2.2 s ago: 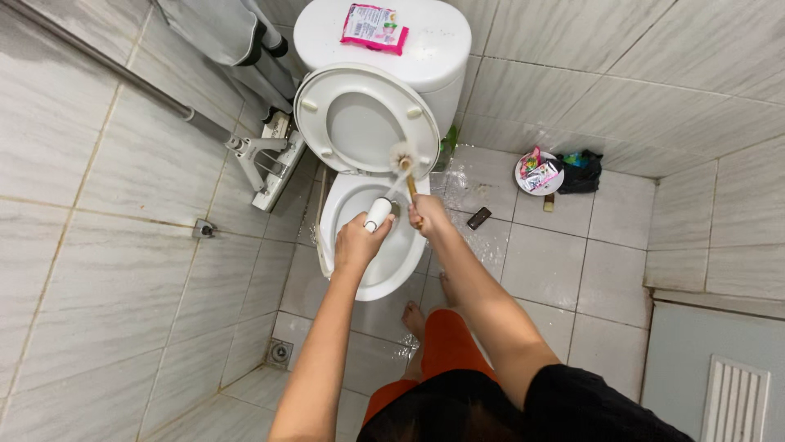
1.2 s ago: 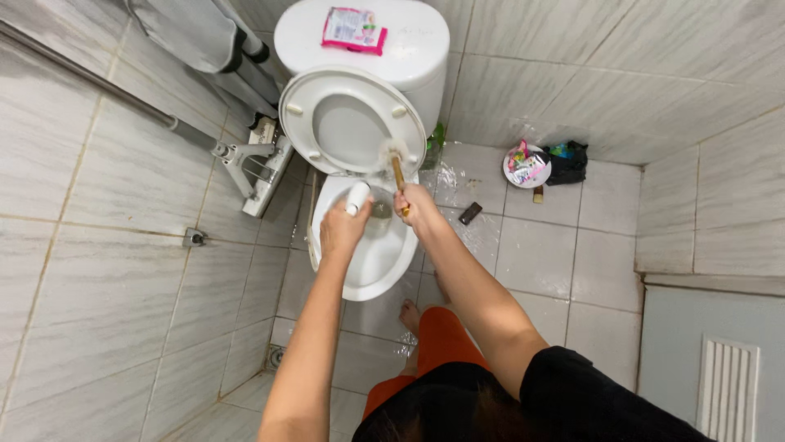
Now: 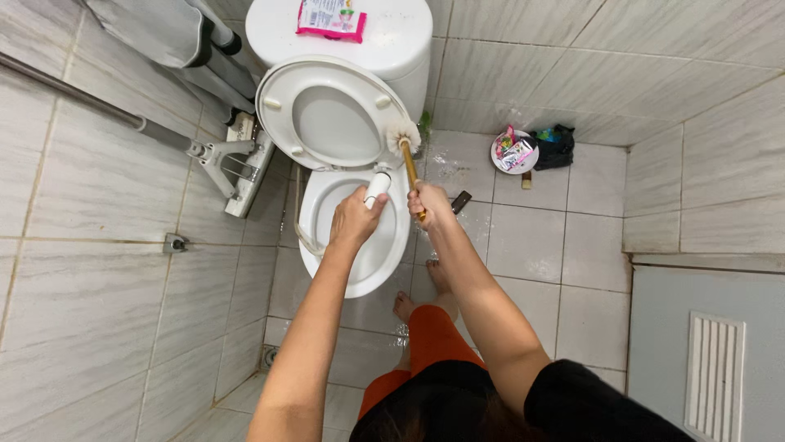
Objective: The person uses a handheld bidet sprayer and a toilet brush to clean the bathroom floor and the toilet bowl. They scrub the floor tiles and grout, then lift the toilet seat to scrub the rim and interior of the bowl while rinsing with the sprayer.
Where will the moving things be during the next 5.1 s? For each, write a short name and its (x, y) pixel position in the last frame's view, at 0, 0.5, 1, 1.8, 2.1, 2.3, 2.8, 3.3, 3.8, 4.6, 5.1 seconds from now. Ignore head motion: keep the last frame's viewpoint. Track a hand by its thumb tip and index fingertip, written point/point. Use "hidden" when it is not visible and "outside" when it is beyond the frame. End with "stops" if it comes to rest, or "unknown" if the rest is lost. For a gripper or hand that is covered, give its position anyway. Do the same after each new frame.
toilet brush with yellow handle: (410, 167) (412, 160) (426, 172) (420, 165) (450, 171) (465, 173) (457, 165) (460, 161) (463, 155) (443, 184) (422, 208)
white handheld bidet sprayer with hose: (375, 192) (366, 178) (369, 180) (375, 180) (374, 183) (370, 200) (377, 228) (392, 208) (397, 187) (371, 246) (357, 269)
left hand: (389, 195)/(374, 203) (365, 181)/(361, 188) (369, 179)/(362, 195) (373, 174)/(365, 192) (371, 180)/(365, 194) (371, 196)/(364, 209) (387, 230)/(373, 240) (397, 206)/(385, 216) (402, 189)/(393, 204) (374, 245)/(367, 257) (362, 269)/(354, 283)
right hand: (417, 188)/(415, 192) (420, 180)/(419, 183) (426, 181)/(425, 185) (423, 168)/(420, 174) (465, 191)/(468, 196) (502, 195)/(503, 186) (509, 188)/(503, 171) (510, 168)/(503, 151) (517, 168)/(507, 149) (489, 192)/(482, 177) (462, 223)/(454, 210)

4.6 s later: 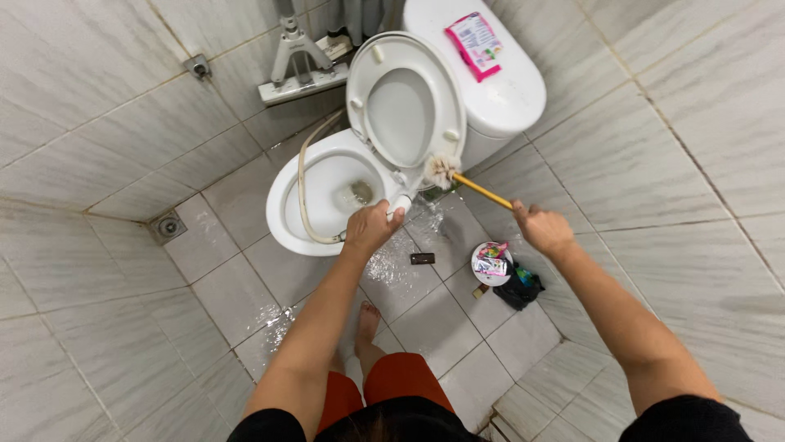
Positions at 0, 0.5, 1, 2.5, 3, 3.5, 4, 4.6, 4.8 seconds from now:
toilet brush with yellow handle: (478, 189) (444, 203) (450, 194) (423, 236) (395, 242) (411, 244) (431, 243) (401, 246) (389, 244)
white handheld bidet sprayer with hose: (396, 209) (368, 225) (358, 218) (406, 284) (412, 292) (418, 286) (439, 285) (412, 290) (402, 290)
left hand: (402, 209)/(385, 218) (374, 227)/(357, 237) (363, 221)/(348, 230) (406, 287)/(413, 258) (411, 306)/(426, 257) (422, 301)/(429, 266) (439, 301)/(447, 266) (411, 301)/(419, 267) (399, 302)/(402, 272)
right hand: (517, 215)/(516, 200) (474, 232)/(471, 218) (480, 215)/(477, 201) (435, 266)/(432, 261) (415, 275)/(417, 268) (678, 363)/(666, 355) unknown

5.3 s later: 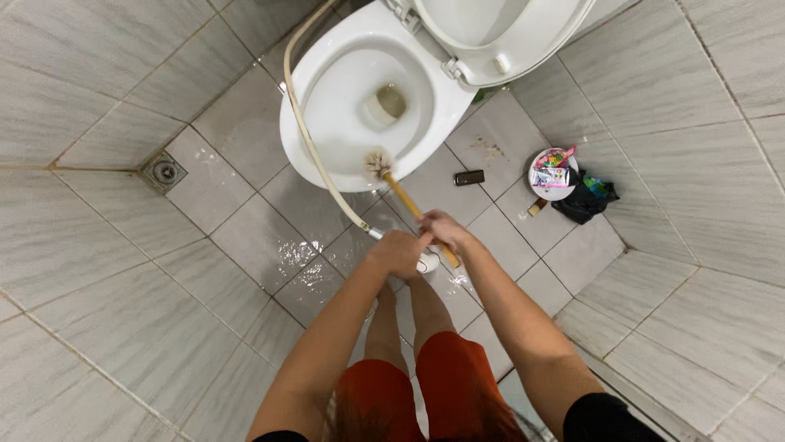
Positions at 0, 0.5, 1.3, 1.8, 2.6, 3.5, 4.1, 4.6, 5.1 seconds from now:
toilet brush with yellow handle: (408, 204) (463, 185) (450, 163) (440, 143) (436, 157) (434, 127) (419, 96) (366, 138) (329, 173)
white handheld bidet sprayer with hose: (422, 260) (388, 206) (396, 183) (392, 181) (386, 189) (377, 191) (366, 188) (346, 198) (288, 225)
left hand: (414, 275)/(422, 244) (404, 214)/(376, 205) (410, 191)/(381, 190) (408, 185)/(379, 188) (401, 192)/(373, 195) (394, 192)/(366, 199) (384, 191)/(359, 202) (361, 201)/(339, 206) (305, 229)/(278, 232)
right hand: (420, 221)/(421, 223) (469, 206)/(479, 209) (455, 185)/(466, 189) (447, 168)/(458, 172) (434, 159)/(436, 176) (441, 150)/(438, 162) (427, 116)/(435, 136) (384, 160)/(395, 164) (355, 188)/(368, 187)

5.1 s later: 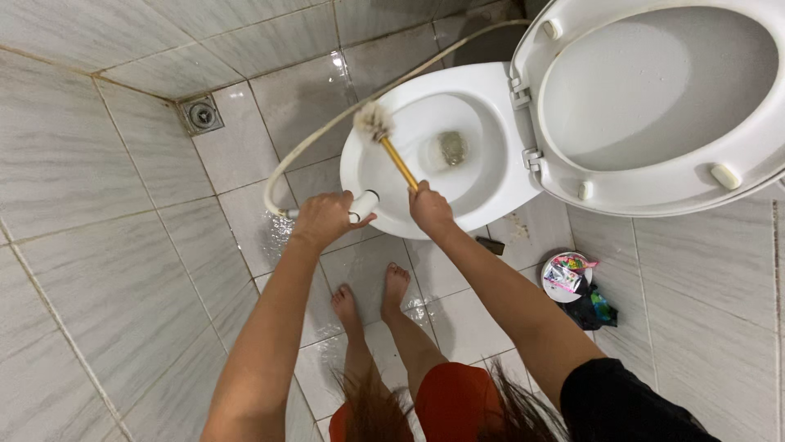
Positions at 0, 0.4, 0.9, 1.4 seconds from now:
toilet brush with yellow handle: (397, 161) (394, 158) (379, 156) (360, 165)
white handheld bidet sprayer with hose: (358, 209) (322, 197) (326, 201) (327, 204)
left hand: (375, 220)/(344, 212) (331, 210)/(304, 192) (323, 209)/(306, 196) (326, 211)/(308, 200)
right hand: (420, 186)/(430, 188) (410, 184)/(420, 189) (394, 183)/(404, 187) (381, 201)/(389, 199)

